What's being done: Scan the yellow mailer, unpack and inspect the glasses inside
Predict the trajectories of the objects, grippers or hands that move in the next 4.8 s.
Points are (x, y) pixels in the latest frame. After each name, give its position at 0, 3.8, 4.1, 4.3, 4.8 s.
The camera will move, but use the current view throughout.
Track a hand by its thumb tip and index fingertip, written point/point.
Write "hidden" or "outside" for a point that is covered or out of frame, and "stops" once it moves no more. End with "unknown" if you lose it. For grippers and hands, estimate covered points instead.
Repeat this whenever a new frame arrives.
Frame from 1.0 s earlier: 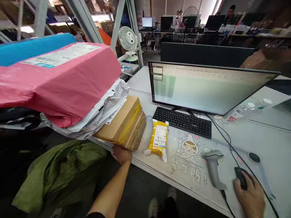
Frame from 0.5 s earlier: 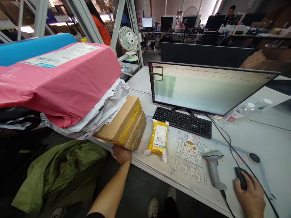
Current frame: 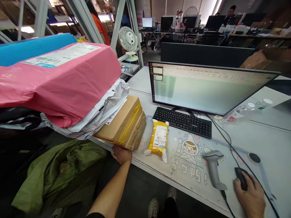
right hand: (237, 179)/(244, 171) (241, 179)/(249, 173) (240, 179)/(250, 173) stops

